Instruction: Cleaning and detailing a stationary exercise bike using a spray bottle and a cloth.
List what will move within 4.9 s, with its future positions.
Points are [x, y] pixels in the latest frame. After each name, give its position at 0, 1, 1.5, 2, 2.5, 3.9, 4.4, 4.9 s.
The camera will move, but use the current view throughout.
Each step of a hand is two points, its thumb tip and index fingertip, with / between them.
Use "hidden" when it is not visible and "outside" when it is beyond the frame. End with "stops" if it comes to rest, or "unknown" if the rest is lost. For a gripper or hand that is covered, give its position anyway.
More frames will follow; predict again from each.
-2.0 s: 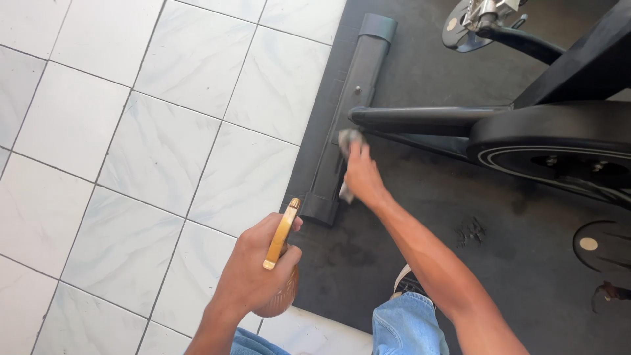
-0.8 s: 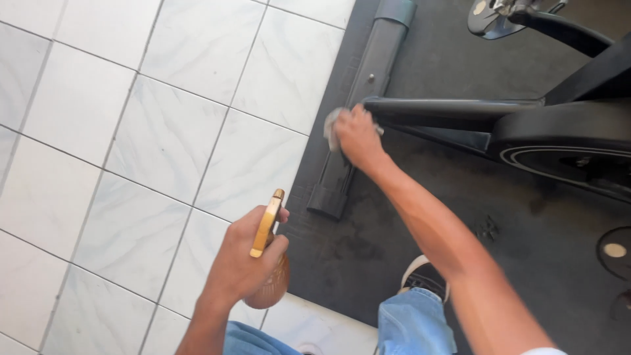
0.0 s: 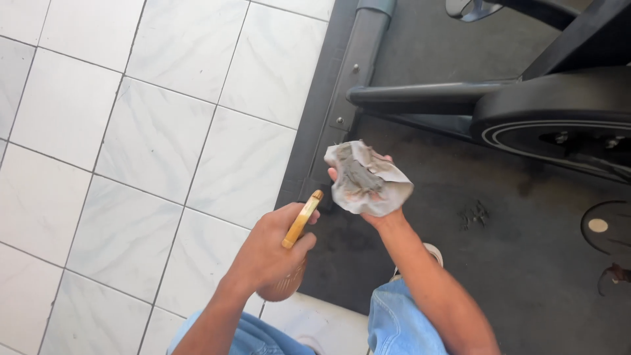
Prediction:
gold spray bottle: [289, 252] [273, 251] [273, 251] [271, 250] [260, 261] [299, 256] [299, 272] [299, 260]
gray cleaning cloth: [367, 178] [411, 152] [400, 152] [399, 108] [393, 128] [355, 175] [341, 175] [343, 169]
left hand: [310, 233]/[317, 221] [290, 233]/[300, 223] [291, 234]/[302, 225] [287, 234]/[299, 227] [278, 242]/[292, 231] [323, 232]/[320, 228] [318, 249]/[305, 249] [317, 241]/[303, 241]
right hand: [358, 159]/[340, 153] [444, 132]/[414, 114] [438, 127]/[409, 107] [435, 113]/[407, 94] [413, 101]/[385, 82] [378, 144]/[358, 129] [355, 150]/[333, 141] [359, 140]/[339, 134]

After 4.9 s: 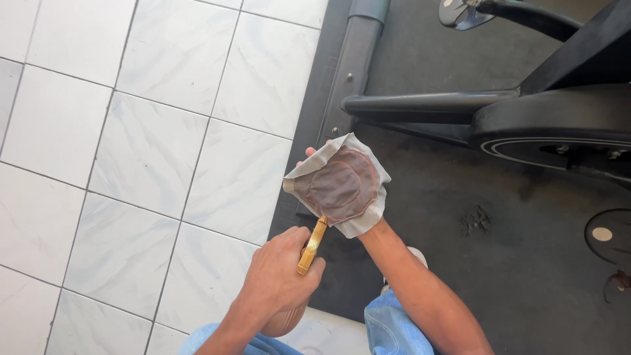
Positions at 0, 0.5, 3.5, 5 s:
gold spray bottle: [295, 284] [303, 284] [169, 293] [143, 255]
gray cleaning cloth: [338, 185] [338, 172] [323, 81] [249, 197]
left hand: [314, 263]/[298, 264] [318, 276]/[308, 265] [191, 279]/[203, 294] [164, 258]/[184, 246]
right hand: [353, 155]/[332, 150] [384, 121]/[380, 109] [331, 88]/[325, 77] [277, 219]/[265, 193]

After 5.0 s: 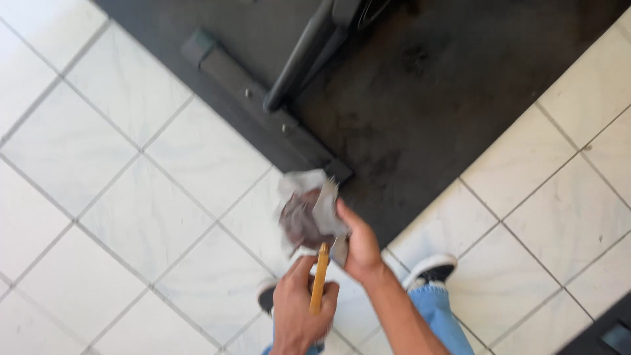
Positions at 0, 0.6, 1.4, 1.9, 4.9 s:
gold spray bottle: [315, 301] [323, 306] [289, 264] [223, 190] hidden
gray cleaning cloth: [312, 213] [308, 146] [308, 145] [261, 96] [311, 72]
left hand: [325, 288]/[323, 273] [330, 293]/[323, 279] [300, 253]/[300, 236] [232, 180]/[233, 160] unknown
right hand: [339, 201]/[315, 200] [303, 153]/[299, 134] [305, 160]/[299, 143] [258, 112]/[245, 96] [290, 80]/[298, 72]

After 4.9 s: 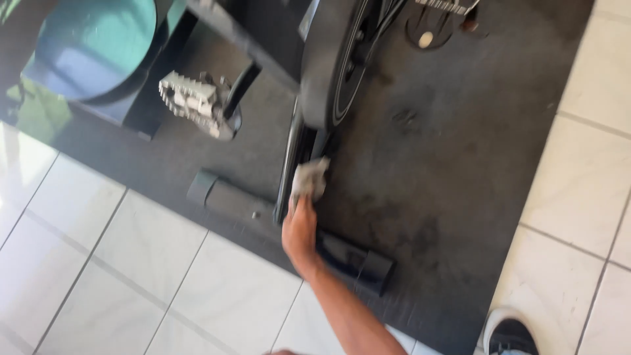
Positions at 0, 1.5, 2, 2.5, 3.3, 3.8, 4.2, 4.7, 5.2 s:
gold spray bottle: hidden outside outside outside outside outside [270, 327] [295, 322] outside
gray cleaning cloth: [310, 180] [288, 221] [276, 232] [275, 213] [274, 184] [278, 190] [320, 236] [313, 234] [351, 198]
right hand: [291, 196]/[298, 184] [287, 229]/[282, 225] [273, 246]/[274, 249] [262, 200]/[264, 203] [275, 199]/[274, 196] [299, 208]/[273, 191] [339, 204]/[319, 207] [329, 212]/[310, 206] [364, 169]/[348, 170]

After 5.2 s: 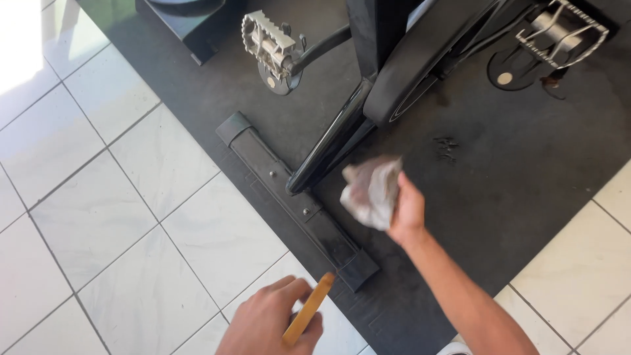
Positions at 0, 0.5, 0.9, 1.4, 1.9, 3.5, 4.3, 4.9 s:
gold spray bottle: [305, 320] [296, 318] [285, 329] [291, 336] [276, 332] [257, 343] [294, 341] [340, 270]
gray cleaning cloth: [372, 191] [355, 142] [351, 148] [315, 189] [332, 177] [363, 151] outside [390, 155]
left hand: [316, 316]/[312, 313] [317, 327]/[290, 332] [302, 337]/[290, 333] [310, 346]/[302, 327] [283, 342]/[288, 331] [273, 350]/[282, 354] [323, 311]/[311, 321] [351, 270]/[365, 274]
right hand: [396, 170]/[380, 165] [337, 156]/[331, 147] [355, 167]/[335, 157] [318, 186]/[314, 182] [334, 176]/[330, 173] [371, 144]/[376, 130] outside [402, 173]/[395, 157]

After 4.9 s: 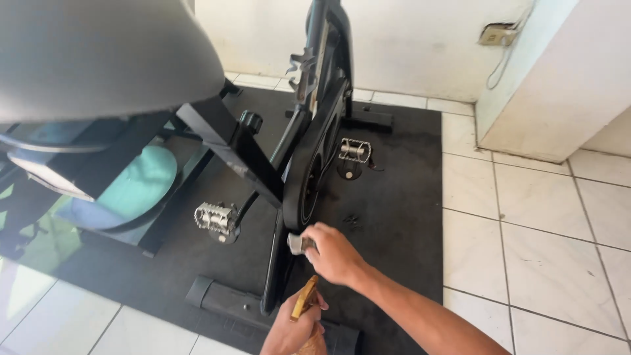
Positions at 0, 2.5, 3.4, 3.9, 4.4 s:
gold spray bottle: [308, 318] outside outside outside outside
gray cleaning cloth: [299, 243] [283, 216] [238, 307] [212, 309] [206, 216]
left hand: [313, 314]/[321, 311] outside outside outside outside
right hand: [308, 248]/[302, 242] [271, 230]/[267, 219] [243, 283]/[238, 289] [222, 287]/[213, 291] [198, 213]/[206, 205]

